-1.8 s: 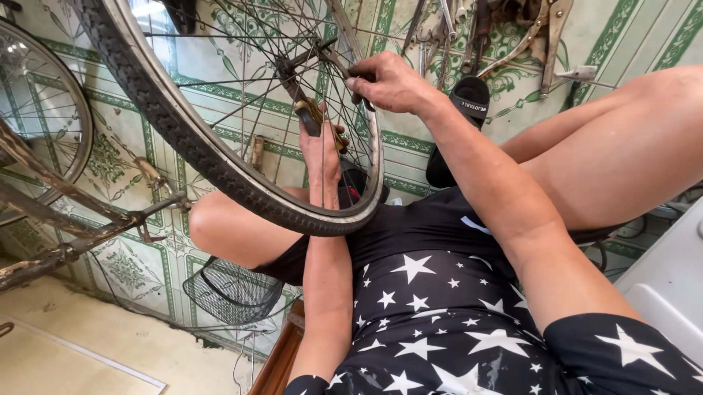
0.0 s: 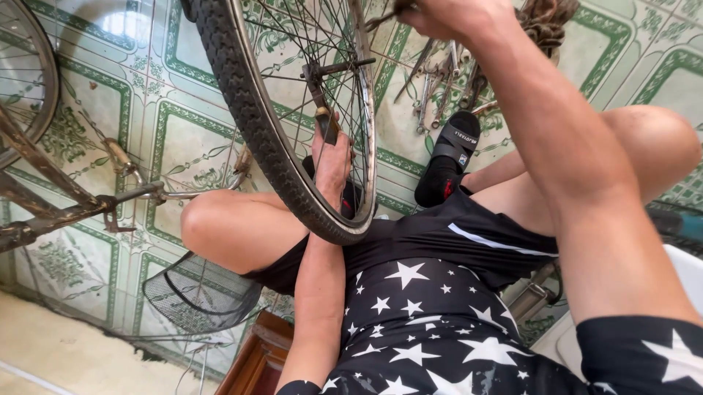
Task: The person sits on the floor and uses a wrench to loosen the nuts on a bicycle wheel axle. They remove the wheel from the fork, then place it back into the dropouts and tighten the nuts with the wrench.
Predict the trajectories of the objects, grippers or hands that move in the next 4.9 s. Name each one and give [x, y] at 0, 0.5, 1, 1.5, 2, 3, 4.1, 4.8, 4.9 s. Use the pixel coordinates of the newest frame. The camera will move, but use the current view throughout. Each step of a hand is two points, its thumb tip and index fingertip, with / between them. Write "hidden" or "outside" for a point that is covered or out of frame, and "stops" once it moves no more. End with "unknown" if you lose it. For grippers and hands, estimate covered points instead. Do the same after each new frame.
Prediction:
bicycle wheel with black tire: [308, 82] [333, 73] [336, 70] [334, 74] [320, 78] [321, 83] [324, 81] [320, 84] [315, 82]
flat dark metal wrench: [387, 15] [390, 84] [378, 81] [380, 88] [389, 92] [419, 82] [373, 98] [381, 70] [377, 67]
adjustable wrench with black and yellow handle: [324, 113] [340, 118] [340, 119] [340, 120] [333, 119] [332, 119] hidden [332, 121] [330, 120]
left hand: [344, 132]/[337, 115] [352, 137]/[349, 128] [359, 136]/[361, 142] [360, 135]/[357, 140] [353, 142]/[345, 120] [350, 144]/[343, 130] [351, 139]/[351, 137] [346, 140]/[338, 124] [347, 140]/[338, 122]
right hand: [406, 16]/[403, 12] [398, 102]/[396, 89] [390, 99]/[392, 103] [385, 101]/[387, 103] [383, 107]/[381, 90] [428, 102]/[430, 98] [366, 93]/[370, 94] [375, 76]/[374, 59] [375, 74]/[371, 52]

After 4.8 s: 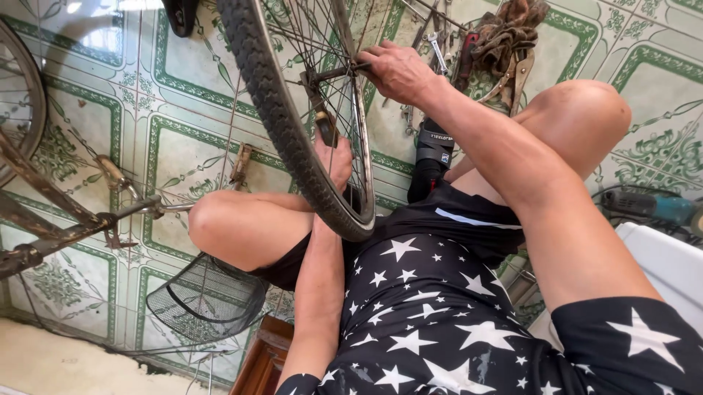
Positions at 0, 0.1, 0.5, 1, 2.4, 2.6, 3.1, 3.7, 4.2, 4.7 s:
bicycle wheel with black tire: [311, 82] [306, 81] [297, 82] [305, 87] [308, 81] [304, 81] [293, 79] [309, 81] [321, 81] [317, 76]
flat dark metal wrench: [367, 68] [363, 66] [382, 89] [384, 99] [361, 81] [362, 72] [377, 60] [371, 84] [363, 82] [360, 91]
left hand: [338, 135]/[329, 120] [338, 135]/[329, 119] [322, 132]/[328, 126] [332, 135]/[323, 124] [337, 133]/[328, 117] [338, 136]/[330, 122] [337, 136]/[327, 118] [340, 134]/[335, 136] [335, 133]/[340, 142] [336, 137]/[342, 141]
right hand: [362, 73]/[360, 59] [362, 72]/[357, 52] [385, 101]/[390, 102] [382, 96]/[386, 108] [362, 91]/[358, 77] [359, 82]/[355, 70] [376, 61]/[385, 63] [367, 86]/[373, 92] [355, 77]/[367, 86] [356, 94]/[362, 99]

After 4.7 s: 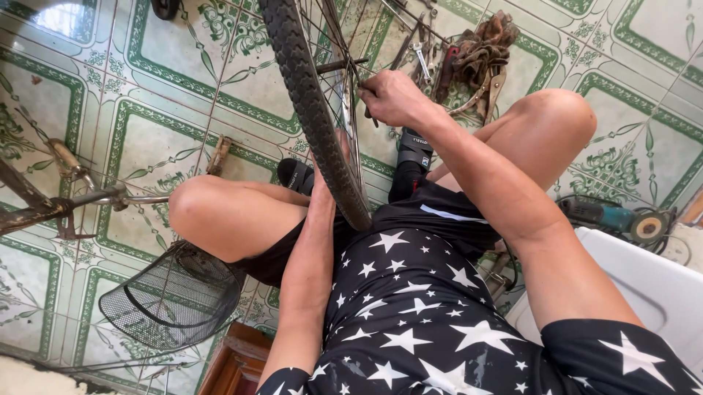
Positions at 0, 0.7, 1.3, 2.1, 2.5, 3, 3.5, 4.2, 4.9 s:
flat dark metal wrench: [365, 90] [366, 65] [389, 96] [375, 71] [375, 69] [368, 81] [371, 81] [363, 47] [379, 83]
left hand: [335, 135]/[340, 140] [344, 131]/[339, 129] [337, 133]/[337, 131] [336, 134]/[339, 142] [336, 133]/[339, 140] [342, 138]/[339, 129] [345, 133]/[335, 116] [341, 133]/[335, 115] [324, 124]/[334, 126]
right hand: [361, 92]/[366, 98] [362, 70]/[358, 56] [390, 95]/[391, 98] [370, 66]/[384, 72] [367, 64]/[377, 71] [374, 94]/[375, 97] [371, 93]/[366, 78] [369, 61]/[358, 39] [384, 85]/[386, 87]

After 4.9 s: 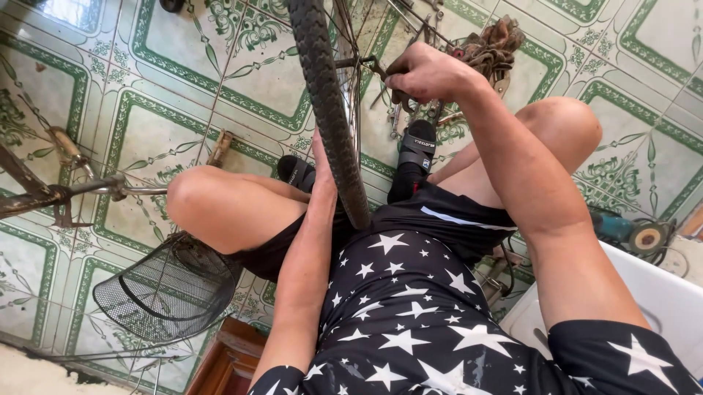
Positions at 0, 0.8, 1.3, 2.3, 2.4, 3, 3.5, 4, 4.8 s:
bicycle wheel with black tire: [332, 68] [356, 67] [367, 52] [331, 64] [330, 64] [342, 68] [372, 46] [377, 45] [343, 64]
flat dark metal wrench: [387, 79] [379, 64] [391, 64] [412, 63] [416, 61] [390, 75] [425, 41] [411, 51] [388, 69]
left hand: [328, 118]/[338, 121] [352, 121]/[323, 104] [352, 121]/[328, 94] [346, 124]/[348, 127] [342, 124]/[345, 132] [342, 116]/[349, 112] [357, 122]/[332, 101] [359, 122]/[334, 98] [349, 122]/[354, 127]
right hand: [391, 80]/[393, 84] [382, 79]/[384, 92] [382, 92]/[387, 86] [406, 61]/[412, 59] [408, 60]/[410, 64] [389, 65]/[385, 73] [404, 34]/[410, 48] [386, 77]/[394, 81] [385, 77]/[384, 70]

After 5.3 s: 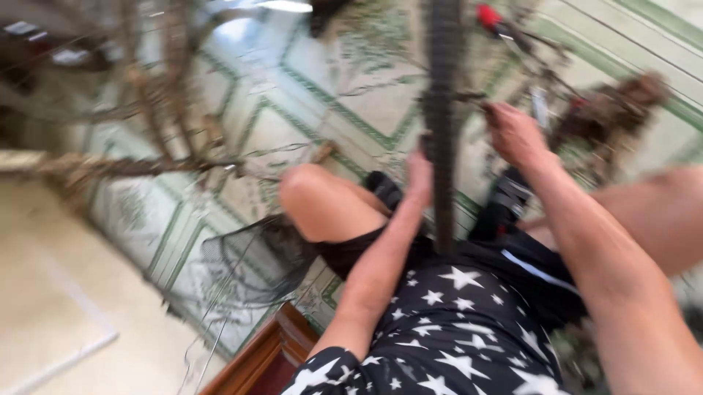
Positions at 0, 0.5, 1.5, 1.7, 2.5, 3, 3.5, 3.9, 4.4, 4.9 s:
bicycle wheel with black tire: [444, 101] [468, 82] [442, 97] [450, 102] [473, 96] [454, 103] [441, 97] [448, 99] [474, 109] [491, 95]
flat dark metal wrench: [487, 110] [510, 127] [498, 111] [498, 116] [520, 76] [524, 123] [507, 120] [507, 111] hidden hidden
adjustable wrench with black and yellow handle: [425, 140] [434, 125] hidden hidden [440, 139] hidden hidden hidden [443, 140] [446, 133]
left hand: [425, 142]/[440, 157] [445, 146]/[431, 123] [447, 160]/[449, 158] [449, 152]/[457, 160] [443, 156]/[424, 132] [429, 140]/[446, 143] [437, 153]/[438, 161] [434, 147]/[440, 158] [456, 157]/[434, 139] [455, 155]/[435, 128]
right hand: [491, 118]/[485, 110] [497, 141]/[500, 128] [500, 128]/[499, 111] [500, 127]/[493, 110] [515, 91]/[508, 86] [522, 132]/[515, 122] [512, 134]/[509, 129] [521, 119]/[517, 119] [505, 120]/[523, 127] [509, 117]/[514, 103]

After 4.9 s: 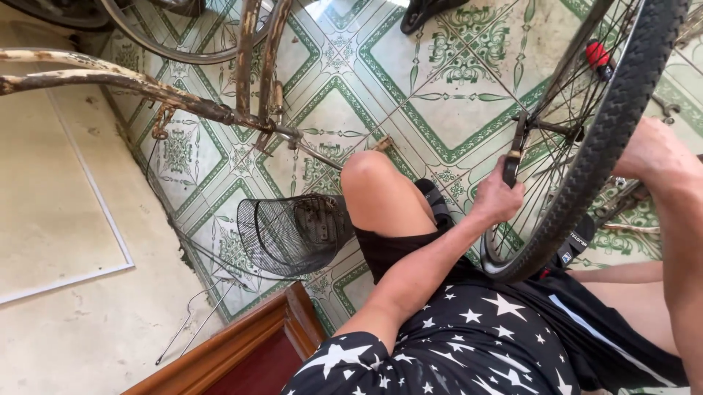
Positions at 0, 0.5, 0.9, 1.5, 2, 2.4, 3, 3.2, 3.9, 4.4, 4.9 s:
bicycle wheel with black tire: [577, 129] [559, 134] [512, 125] [504, 121] [528, 130] [532, 129] [569, 123] [566, 121] [553, 124] [525, 125] [536, 127]
flat dark metal wrench: hidden hidden [569, 155] [568, 153] [584, 157] [596, 151] [588, 165] [585, 169] [583, 139] [589, 144] [602, 151]
adjustable wrench with black and yellow handle: [514, 157] [509, 160] [501, 160] [489, 161] [497, 159] [503, 157] [514, 154] [515, 155] [513, 158] hidden hidden
left hand: [518, 182]/[503, 150] [520, 178]/[508, 153] [498, 179]/[501, 183] [490, 179]/[493, 186] [494, 164]/[509, 171] [499, 165]/[515, 172] [522, 177]/[505, 148] [522, 179]/[514, 152] [524, 172]/[524, 164] [507, 187]/[501, 193] [509, 174]/[515, 182]
right hand: [589, 157]/[597, 145] [562, 174]/[568, 167] [561, 160]/[566, 144] [563, 163]/[564, 157] [591, 161]/[589, 168] [605, 152]/[609, 163] [563, 168]/[574, 170] [561, 166]/[568, 164] [575, 141]/[578, 124] [582, 150]/[584, 141] [608, 155]/[606, 171]

